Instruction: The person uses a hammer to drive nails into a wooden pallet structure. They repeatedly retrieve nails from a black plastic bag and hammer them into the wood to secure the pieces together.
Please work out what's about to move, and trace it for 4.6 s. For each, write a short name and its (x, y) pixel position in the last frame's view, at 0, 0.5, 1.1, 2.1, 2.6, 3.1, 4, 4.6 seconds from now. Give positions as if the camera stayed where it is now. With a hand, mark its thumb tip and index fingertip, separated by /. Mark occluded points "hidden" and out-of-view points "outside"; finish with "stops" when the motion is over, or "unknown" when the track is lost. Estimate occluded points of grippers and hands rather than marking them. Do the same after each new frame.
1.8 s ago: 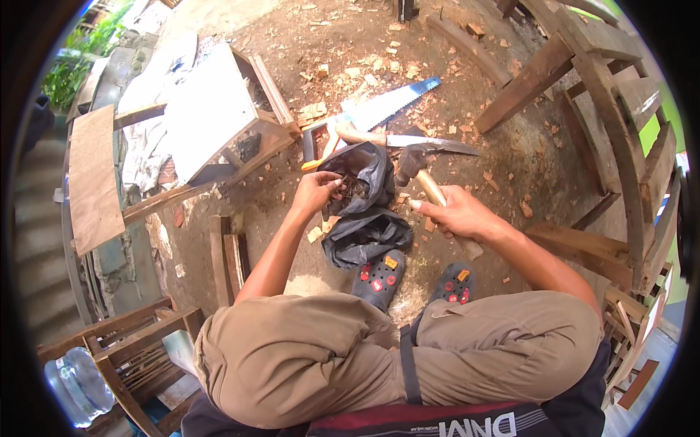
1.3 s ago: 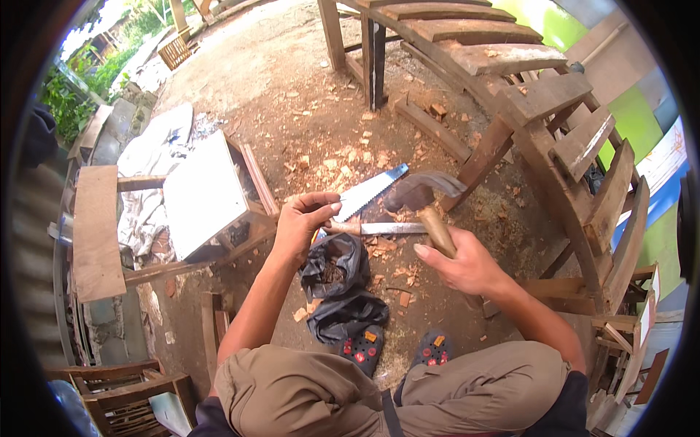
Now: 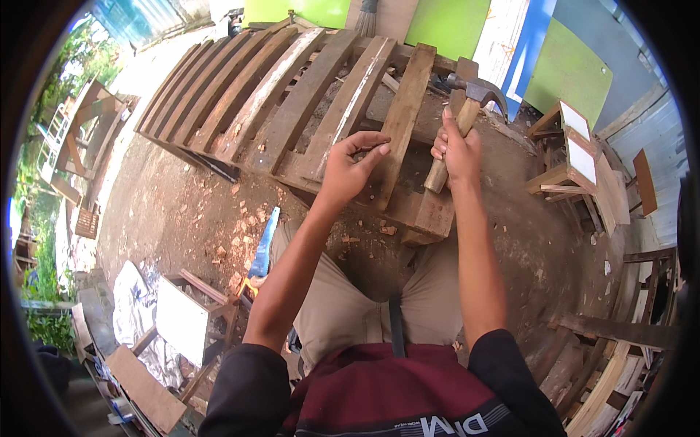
claw hammer with wooden handle: (464, 120) (467, 124) (469, 125) (467, 124) (476, 126) (466, 159) (469, 103) (468, 109)
small metal nail: (387, 143) (383, 157) (385, 162) (395, 111) hidden hidden hidden hidden
left hand: (387, 149)/(386, 143) (381, 164)/(379, 158) (383, 170)/(384, 162) (393, 117)/(389, 110) (431, 90)/(431, 86) (420, 106)/(420, 99) (423, 137)/(427, 117) (424, 90)/(420, 85)
right hand: (448, 109)/(449, 126) (451, 108)/(452, 126) (451, 108)/(452, 125) (448, 108)/(452, 126) (453, 120)/(453, 135) (432, 155)/(438, 163) (451, 101)/(454, 115) (449, 105)/(451, 119)

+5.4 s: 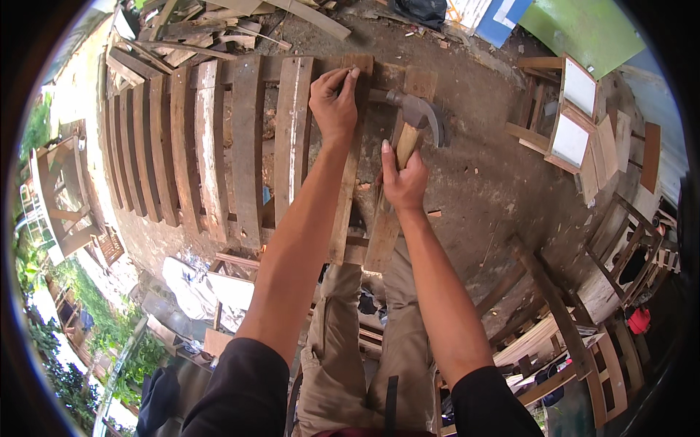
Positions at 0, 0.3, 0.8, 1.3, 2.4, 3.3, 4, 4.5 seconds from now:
claw hammer with wooden handle: (407, 142) (408, 142) (408, 137) (391, 111) (410, 110) (444, 127) (409, 110) (412, 112)
left hand: (356, 72)/(351, 69) (358, 72)/(352, 68) (368, 78)/(360, 72) (364, 85)/(360, 76) (342, 110)/(342, 119) (347, 114)/(346, 125) stops
right hand: (386, 146)/(394, 151) (386, 146)/(394, 152) (389, 143)/(398, 149) (377, 121)/(395, 125) (394, 118)/(409, 127) (410, 141)/(415, 148) (401, 132)/(412, 135) (402, 135)/(417, 144)

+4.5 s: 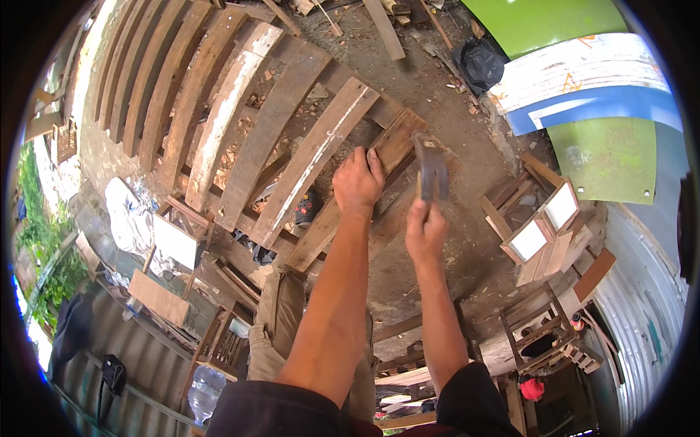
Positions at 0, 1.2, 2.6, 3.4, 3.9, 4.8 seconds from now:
claw hammer with wooden handle: (428, 186) (479, 303) (434, 250) (330, 283) (341, 287) (317, 288)
left hand: (373, 152)/(364, 158) (372, 152)/(365, 156) (387, 143)/(369, 145) (274, 242)/(305, 227) (268, 240)/(304, 226) (249, 265)/(259, 265)
right hand: (413, 205)/(415, 209) (426, 242)/(419, 248) (407, 260)/(407, 275) (319, 291)/(324, 289) (323, 290)/(330, 289) (312, 300)/(319, 304)

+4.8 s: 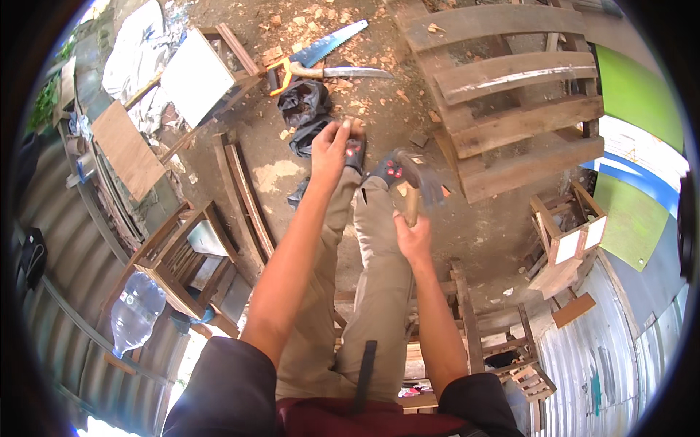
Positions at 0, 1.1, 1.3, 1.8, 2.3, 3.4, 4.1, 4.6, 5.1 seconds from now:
claw hammer with wooden handle: (412, 199) (333, 143) (334, 147) (373, 191) (451, 246) (506, 229) (502, 221) (498, 221) (529, 226)
small metal nail: hidden hidden hidden (302, 123) (398, 132) (575, 83) (580, 88) stops
left hand: (346, 122)/(357, 131) (299, 114)/(296, 114) (297, 116)/(294, 116) (300, 125)/(297, 125) (397, 132)/(390, 131) (584, 88)/(579, 81) (587, 95)/(583, 87) stops
right hand: (397, 212)/(400, 222) (314, 161)/(319, 169) (317, 164)/(319, 171) (354, 209)/(360, 218) (421, 258)/(421, 271) (492, 237)/(491, 251) (486, 231)/(486, 246) (480, 231)/(481, 247) (513, 232)/(510, 242)

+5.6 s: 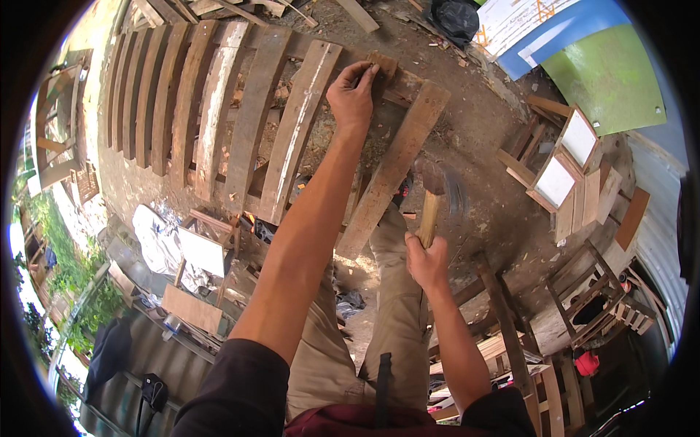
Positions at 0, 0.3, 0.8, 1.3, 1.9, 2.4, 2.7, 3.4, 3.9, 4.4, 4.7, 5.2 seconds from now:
claw hammer with wooden handle: (430, 213) (436, 158) (427, 142) (400, 109) (400, 110) (410, 114) (431, 138) (415, 129) (406, 80) (410, 76) (425, 96) (420, 131)
left hand: (376, 68)/(371, 66) (373, 68)/(369, 66) (375, 74)/(370, 68) (375, 78)/(370, 70) (376, 77)/(371, 67) (352, 98)/(350, 112) (352, 102)/(350, 114) stops
right hand: (408, 235)/(411, 253) (408, 186)/(412, 204) (403, 168)/(408, 191) (391, 138)/(403, 154) (393, 138)/(404, 152) (395, 141)/(402, 152) (401, 153)/(408, 167) (402, 154)/(409, 164) (393, 113)/(409, 128) (404, 108)/(421, 119) (410, 127)/(424, 139) (407, 152)/(412, 146)

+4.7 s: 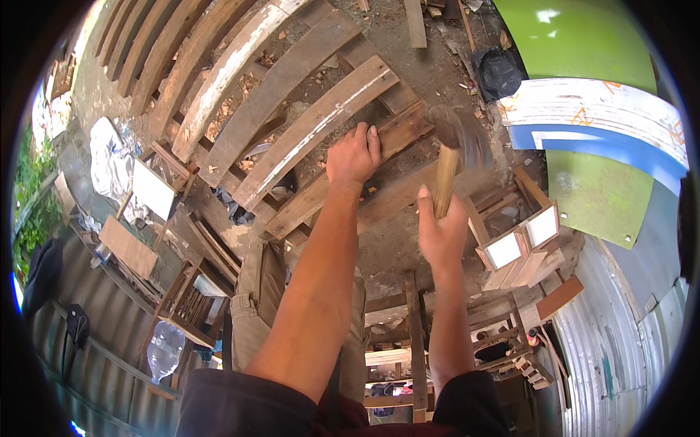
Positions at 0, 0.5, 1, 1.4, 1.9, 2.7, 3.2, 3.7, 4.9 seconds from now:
claw hammer with wooden handle: (446, 170) (423, 189) (411, 200) (412, 180) (407, 188) (426, 187) (420, 174) (422, 174) (476, 304)
right hand: (420, 193)/(424, 204) (403, 204)/(408, 197) (391, 209)/(395, 213) (394, 197)/(398, 196) (389, 207)/(397, 209) (406, 198)/(412, 202) (407, 193)/(409, 199) (411, 192)/(410, 205) (419, 228)/(420, 243)

